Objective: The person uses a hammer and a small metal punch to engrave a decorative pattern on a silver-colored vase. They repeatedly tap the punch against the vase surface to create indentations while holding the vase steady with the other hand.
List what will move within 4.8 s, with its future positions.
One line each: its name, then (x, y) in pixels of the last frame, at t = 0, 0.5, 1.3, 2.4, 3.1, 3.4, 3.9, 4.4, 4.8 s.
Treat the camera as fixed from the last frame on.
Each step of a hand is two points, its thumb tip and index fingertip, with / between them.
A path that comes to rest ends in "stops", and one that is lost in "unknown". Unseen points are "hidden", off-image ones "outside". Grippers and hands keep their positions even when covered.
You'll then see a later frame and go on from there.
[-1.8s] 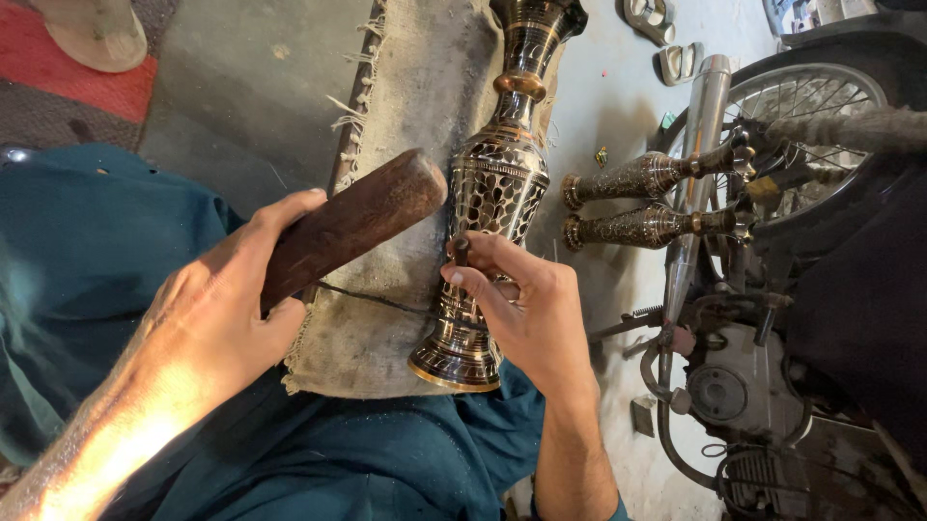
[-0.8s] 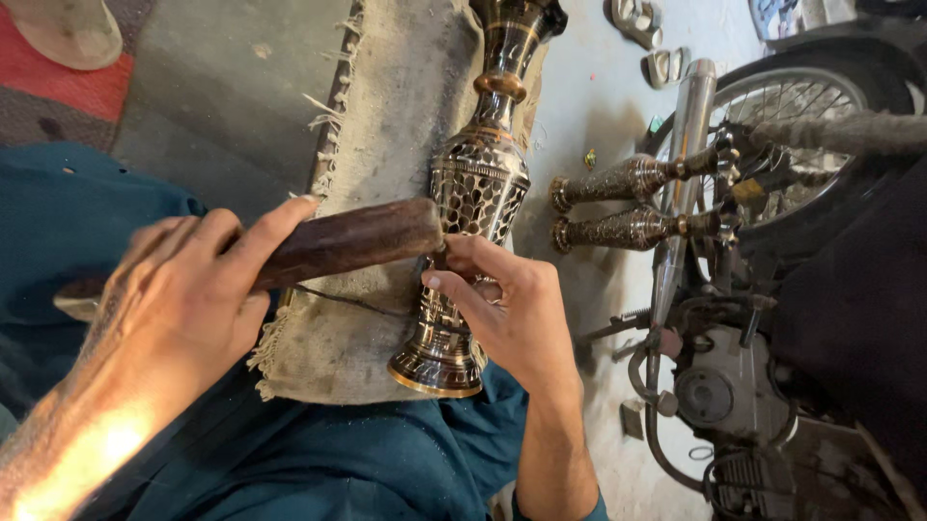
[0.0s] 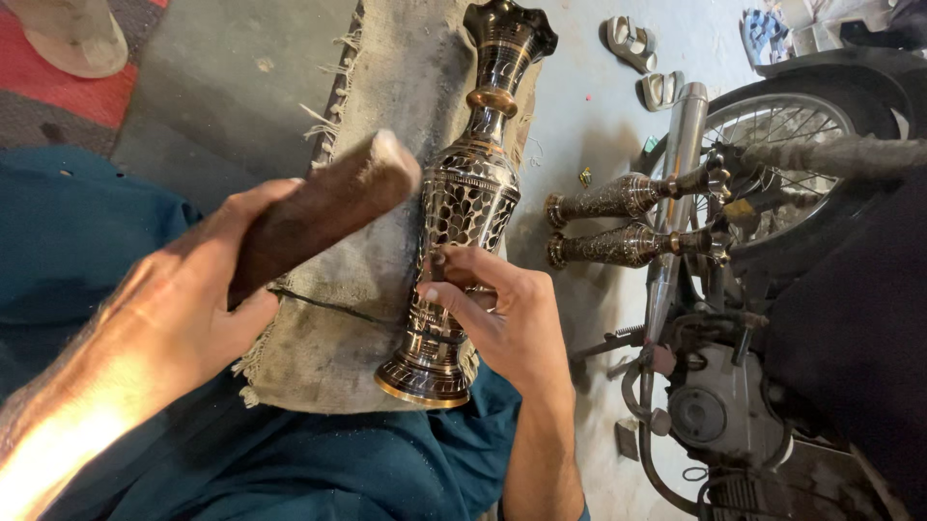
dark wooden mallet stick: (275, 243) (258, 260) (273, 239) (293, 237) (88, 432) (197, 459) (217, 445) stops
small metal punch: (437, 266) (437, 271) (436, 272) (431, 266) (508, 271) (492, 263) (479, 281) (469, 277) (465, 278)
left hand: (257, 295)/(288, 191) (236, 308)/(285, 203) (246, 294)/(288, 183) (226, 279)/(298, 166) (67, 460)/(95, 365) (161, 479)/(203, 411) (27, 313)/outside (34, 286)/outside (22, 274)/outside
right hand: (428, 292)/(436, 258) (431, 291)/(436, 259) (432, 295)/(432, 261) (423, 287)/(421, 259) (525, 263)/(522, 252) (503, 265)/(502, 251) (491, 280)/(490, 271) (477, 278)/(478, 270) (471, 275)/(472, 267)

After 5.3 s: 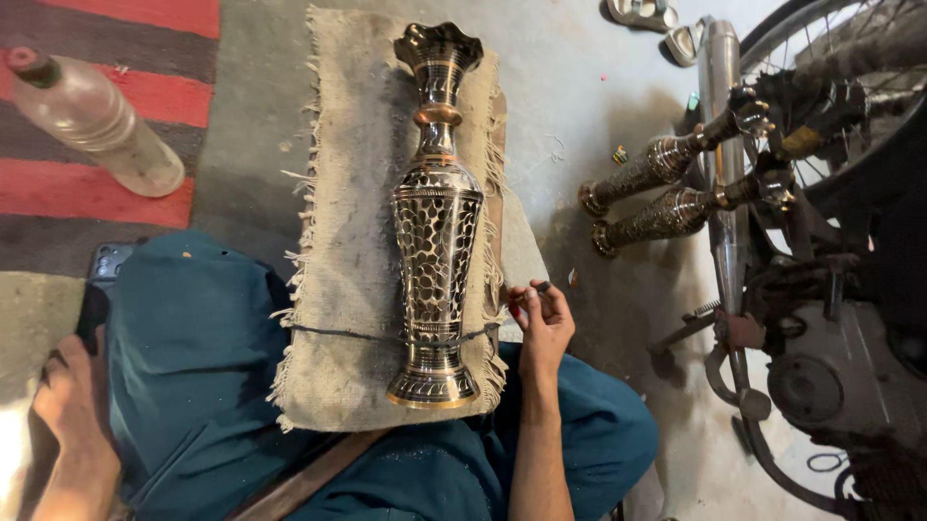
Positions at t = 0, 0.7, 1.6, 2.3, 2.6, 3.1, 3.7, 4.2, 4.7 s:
dark wooden mallet stick: (304, 483) (304, 483) hidden (227, 391) (276, 319) (269, 284) (280, 286) (272, 283) (262, 288)
small metal punch: (524, 295) (503, 326) (423, 284) (427, 283) (426, 283) (417, 285) (414, 287) stops
left hand: (128, 359)/(102, 325) (481, 424)/(488, 394) (375, 421)/(388, 380) (248, 407)/(249, 347) (296, 351)/(293, 267) (280, 331)/(299, 229) (279, 329)/(296, 226) (260, 341)/(292, 230) (253, 337)/(290, 226)
right hand: (533, 290)/(534, 282) (514, 316)/(523, 290) (424, 305)/(424, 275) (430, 301)/(429, 272) (429, 304)/(432, 272) (413, 305)/(420, 271) (415, 306)/(409, 282) (414, 307)/(411, 279) (413, 314)/(409, 274)

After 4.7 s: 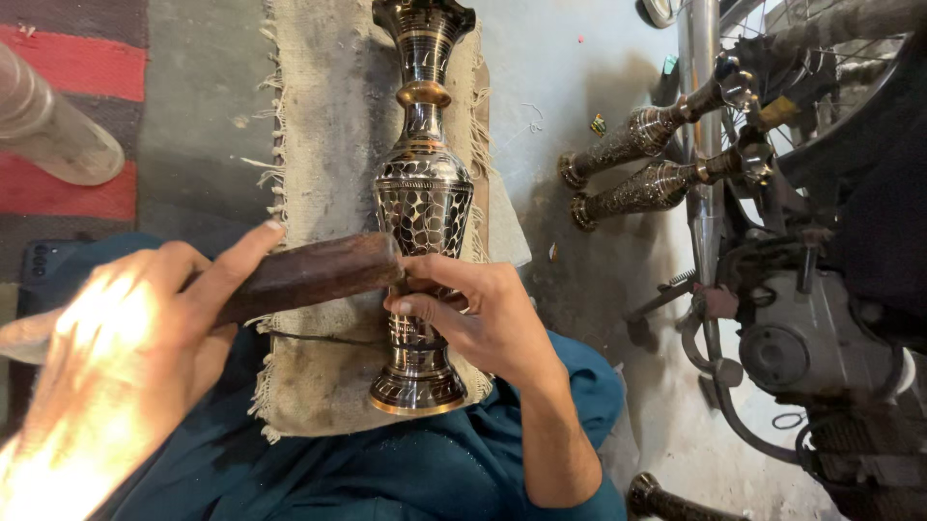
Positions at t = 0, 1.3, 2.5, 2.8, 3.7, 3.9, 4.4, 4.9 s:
dark wooden mallet stick: (232, 292) (222, 287) (217, 267) (203, 274) (195, 262) (202, 259) (224, 250) (216, 228)
left hand: (225, 341)/(256, 219) (225, 332)/(265, 208) (194, 327)/(250, 198) (200, 320)/(265, 200) (176, 303)/(257, 192) (180, 296)/(264, 191) (213, 280)/(294, 168) (194, 273)/(261, 154)
right hand: (399, 308)/(392, 265) (407, 305)/(402, 278) (405, 302)/(395, 268) (396, 307)/(390, 276) (391, 307)/(384, 280) (394, 309)/(385, 284) (391, 310)/(383, 288) (389, 313)/(384, 291)

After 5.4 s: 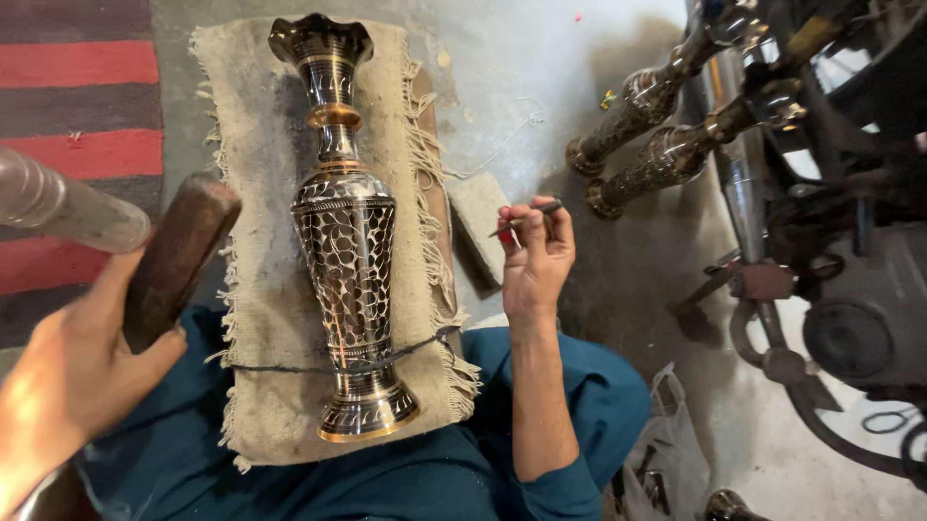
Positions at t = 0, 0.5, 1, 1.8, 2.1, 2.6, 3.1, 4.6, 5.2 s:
dark wooden mallet stick: (152, 297) (187, 345) (187, 345) (233, 356) (242, 369) (192, 342) (213, 347) (202, 339) (201, 330)
small metal punch: (524, 219) (544, 284) (493, 294) (394, 295) (397, 290) (391, 293) (395, 298) (409, 297) (410, 301)
left hand: (176, 340)/(149, 253) (387, 424)/(406, 379) (443, 427)/(462, 408) (279, 391)/(251, 334) (288, 399)/(267, 333) (266, 373)/(247, 269) (271, 374)/(259, 272) (258, 369)/(259, 272) (248, 374)/(253, 267)
right hand: (532, 214)/(537, 203) (550, 285)/(552, 272) (501, 294)/(502, 261) (394, 317)/(398, 280) (400, 314)/(400, 278) (393, 314)/(393, 281) (396, 314)/(396, 286) (411, 322)/(404, 287) (410, 325)/(397, 293)

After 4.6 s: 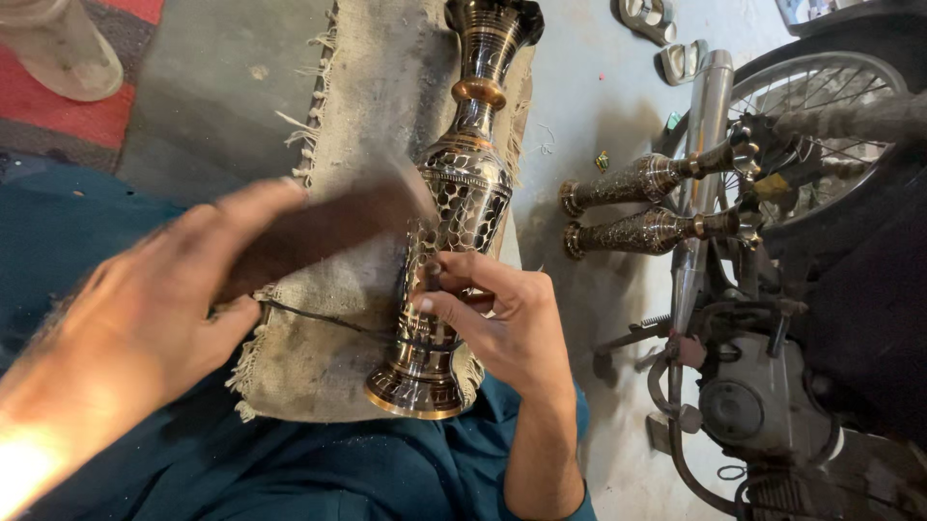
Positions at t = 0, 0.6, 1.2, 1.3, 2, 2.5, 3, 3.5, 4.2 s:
dark wooden mallet stick: (253, 258) (254, 249) (242, 255) (232, 264) (213, 255) (206, 248) (194, 235) (175, 247) (189, 232)
small metal punch: (432, 275) (435, 280) (430, 286) (426, 297) hidden hidden (408, 294) (407, 305) hidden
left hand: (235, 299)/(290, 196) (227, 303)/(289, 189) (235, 299)/(282, 174) (221, 296)/(292, 186) (183, 298)/(285, 183) (173, 294)/(258, 170) (158, 304)/(271, 158) (136, 293)/(253, 176) (153, 273)/(284, 166)
right hand: (426, 300)/(429, 263) (427, 303)/(425, 268) (420, 309)/(418, 272) (421, 311)/(422, 271) (415, 311)/(409, 285) (408, 314)/(406, 284) (401, 318)/(400, 285) (401, 320)/(402, 286) (395, 316)/(395, 292)

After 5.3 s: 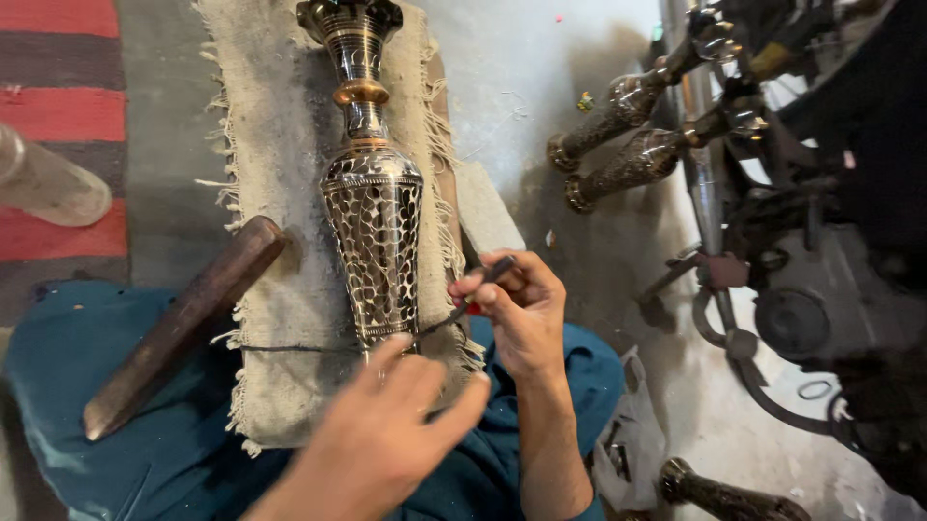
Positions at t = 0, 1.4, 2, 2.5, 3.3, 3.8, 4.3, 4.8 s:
dark wooden mallet stick: (184, 327) (249, 329) (233, 320) (228, 308) (222, 307) (201, 291) (219, 298) (213, 290)
small metal punch: (481, 285) (391, 283) (387, 287) (390, 286) (397, 290) (397, 284) (398, 285) (390, 290)
left hand: (438, 424)/(464, 381) (272, 373)/(246, 297) (241, 356)/(253, 246) (258, 342)/(230, 236) (240, 341)/(255, 233) (238, 332)/(210, 217) (233, 339)/(240, 220) (211, 333)/(254, 222)
right hand: (482, 287)/(487, 257) (398, 303)/(391, 270) (392, 305)/(385, 266) (393, 309)/(387, 274) (400, 306)/(389, 273) (399, 309)/(392, 274) (401, 309)/(395, 268) (395, 309)/(389, 278)

